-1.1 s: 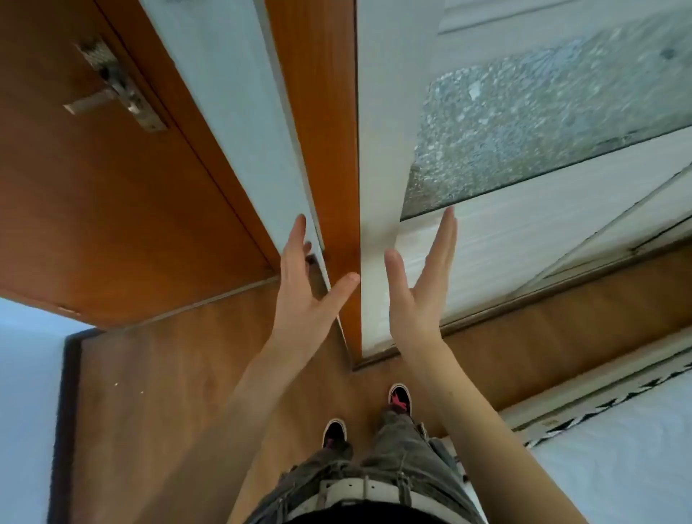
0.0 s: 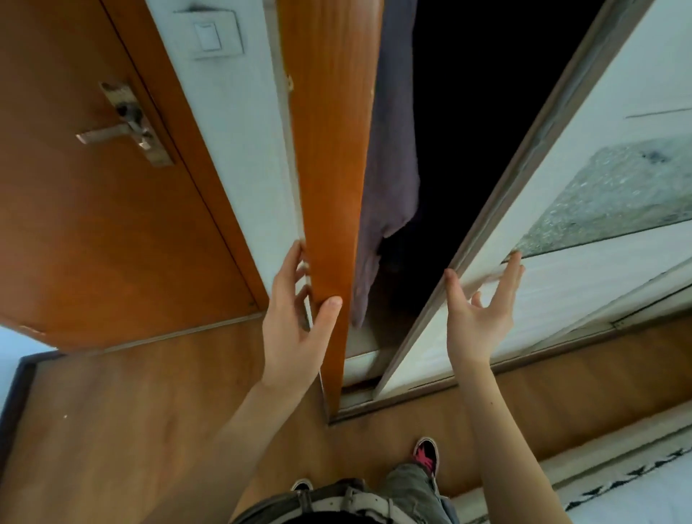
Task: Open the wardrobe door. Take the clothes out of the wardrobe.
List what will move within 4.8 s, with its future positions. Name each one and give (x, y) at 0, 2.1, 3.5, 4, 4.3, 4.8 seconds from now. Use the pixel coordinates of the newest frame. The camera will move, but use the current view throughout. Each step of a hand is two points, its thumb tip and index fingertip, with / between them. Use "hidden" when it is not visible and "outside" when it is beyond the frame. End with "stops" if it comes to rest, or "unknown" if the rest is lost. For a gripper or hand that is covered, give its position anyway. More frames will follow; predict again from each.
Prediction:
white sliding wardrobe door: (595, 232) outside hidden hidden hidden outside
gray-purple T-shirt on blue hanger: (387, 162) (387, 162) (324, 51) (375, 143) (400, 278) (430, 298)
navy shorts on purple hanger: hidden (490, 52) (540, 7) (556, 93) (517, 238) (487, 326)
left hand: (337, 289)/(303, 246) (378, 292)/(323, 293) outside outside (422, 143)/(445, 161) (443, 259)/(445, 275)
right hand: (448, 271)/(517, 253) outside outside outside (568, 116)/(572, 128) (570, 291)/(563, 305)

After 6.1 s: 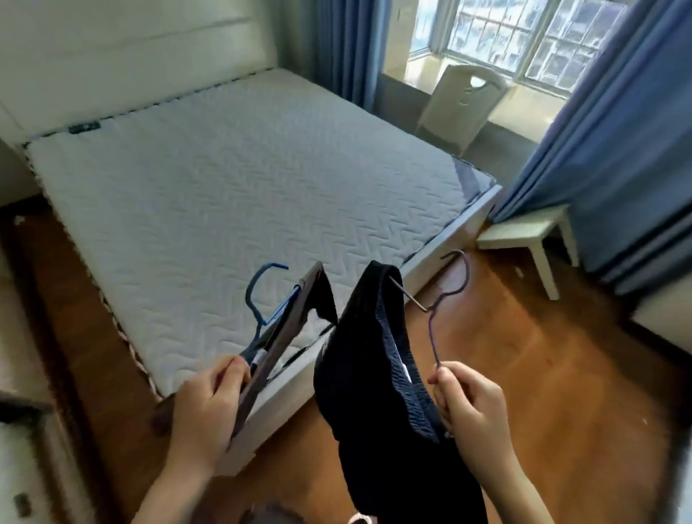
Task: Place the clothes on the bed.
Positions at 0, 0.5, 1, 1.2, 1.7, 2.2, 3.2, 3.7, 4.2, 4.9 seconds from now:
gray-purple T-shirt on blue hanger: (276, 351) (416, 284) (497, 207) (514, 180) (498, 136) (429, 144) (372, 188) (413, 170) stops
navy shorts on purple hanger: (389, 427) (524, 361) (586, 281) (597, 248) (569, 180) (485, 144) (421, 147) (454, 132) (545, 141) (546, 190)
left hand: (242, 360)/(248, 391) (431, 228)/(435, 240) (506, 152)/(510, 159) (523, 130)/(523, 139) (496, 79)/(497, 86) (409, 84)/(409, 90) (352, 144)/(352, 147) (402, 97)/(400, 100) (487, 132)/(482, 135) (467, 253)/(462, 252)
right hand: (439, 370)/(427, 389) (580, 291)/(569, 299) (639, 222)/(631, 223) (636, 186)/(630, 185) (606, 124)/(599, 124) (500, 93)/(494, 93) (395, 131)/(393, 132) (462, 87)/(459, 89) (578, 89)/(575, 91) (558, 145)/(559, 146)

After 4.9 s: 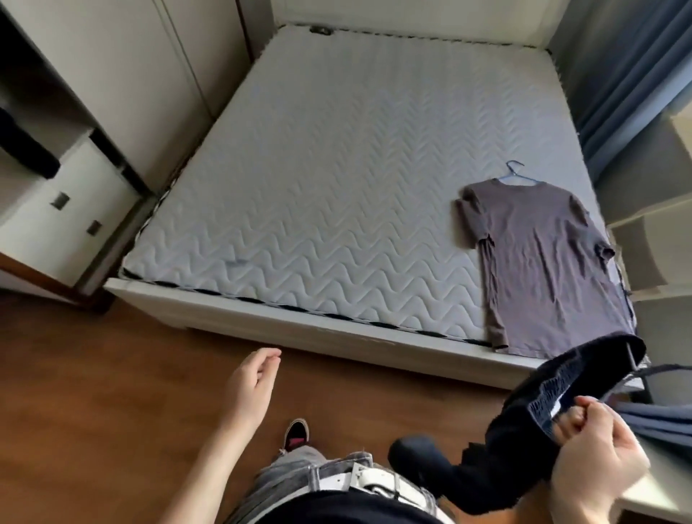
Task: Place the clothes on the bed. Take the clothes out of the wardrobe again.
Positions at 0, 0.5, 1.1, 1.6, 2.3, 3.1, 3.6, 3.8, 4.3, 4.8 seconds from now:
navy shorts on purple hanger: (519, 438) (407, 294) (404, 239) (407, 232) (381, 208) (381, 208) hidden hidden hidden hidden
left hand: (276, 361)/(284, 356) (288, 226)/(293, 227) (332, 202)/(329, 200) (326, 207)/(327, 201) (315, 179)/(317, 177) unknown
right hand: (587, 401)/(576, 402) (457, 253)/(447, 246) (413, 186)/(408, 183) (391, 181)/(384, 183) (373, 158)/(369, 161) (177, 225)/(171, 237) (23, 244)/(22, 258) (24, 223)/(20, 238) outside outside

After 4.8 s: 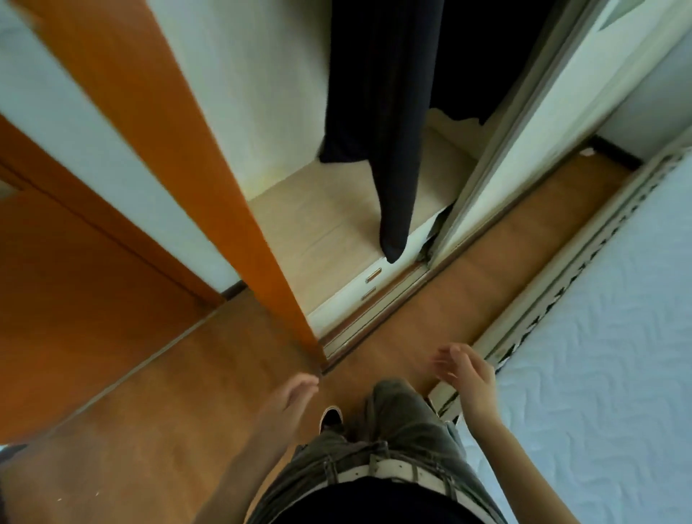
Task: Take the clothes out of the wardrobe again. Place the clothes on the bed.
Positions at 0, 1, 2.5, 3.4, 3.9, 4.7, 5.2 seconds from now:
black trousers on purple hanger: (384, 86) (384, 86) outside (345, 42) (450, 127) outside hidden
black Li-Ning T-shirt on blue hanger: (481, 59) (481, 59) outside (475, 86) (554, 260) outside outside
left hand: (314, 384)/(326, 387) outside outside outside outside/(539, 39) unknown
right hand: (454, 351)/(436, 353) outside outside outside outside unknown

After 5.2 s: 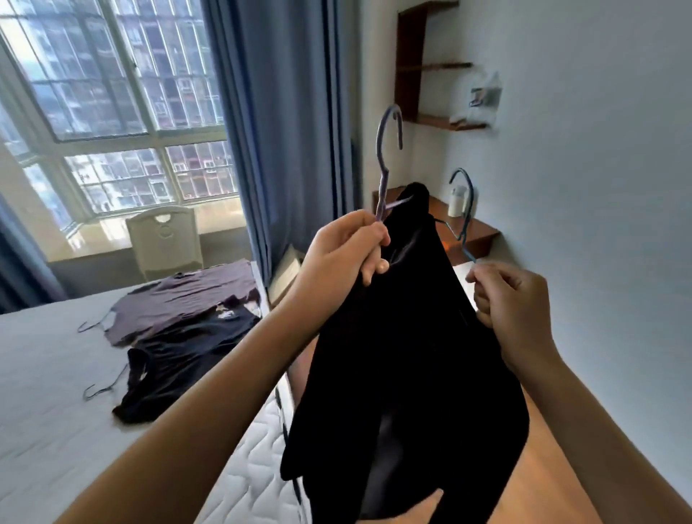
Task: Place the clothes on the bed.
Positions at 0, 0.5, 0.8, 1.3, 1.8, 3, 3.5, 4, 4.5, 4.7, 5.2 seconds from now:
black trousers on purple hanger: (362, 378) (360, 382) (280, 415) outside outside (264, 498) stops
black Li-Ning T-shirt on blue hanger: (476, 400) (450, 389) (366, 409) (110, 517) outside outside hidden hidden hidden hidden hidden
left hand: (378, 228)/(385, 249) (320, 295)/(325, 312) (226, 349)/(235, 363) outside outside unknown
right hand: (473, 268)/(469, 290) (442, 304)/(434, 319) (357, 334)/(347, 349) (136, 413)/(118, 430) outside outside unknown

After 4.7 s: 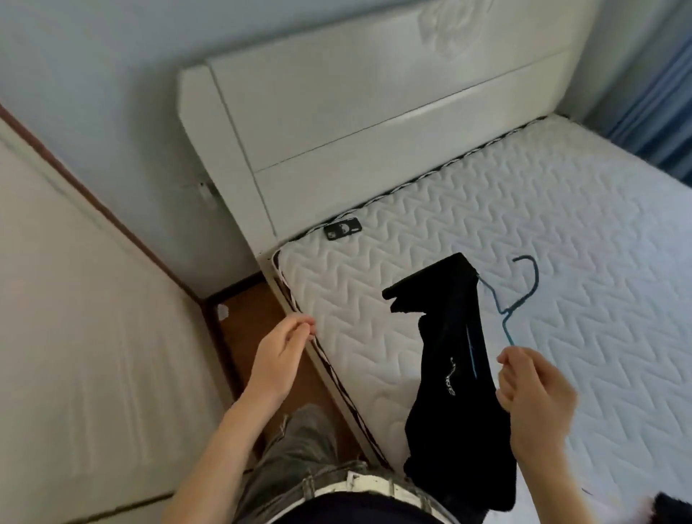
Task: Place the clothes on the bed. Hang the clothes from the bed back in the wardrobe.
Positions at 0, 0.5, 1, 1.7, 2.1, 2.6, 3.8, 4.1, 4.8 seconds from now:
black Li-Ning T-shirt on blue hanger: (454, 405) (444, 472) outside (448, 430) (469, 417) (496, 389) (491, 404) stops
left hand: (306, 327)/(320, 327) (353, 280)/(357, 287) (404, 301)/(406, 313) (451, 300)/(453, 304) (458, 303)/(465, 296) (460, 300)/(464, 296) unknown
right hand: (508, 356)/(506, 378) (513, 503)/(482, 491) outside (543, 367)/(533, 355) (534, 339)/(527, 336) (564, 310)/(554, 310) unknown

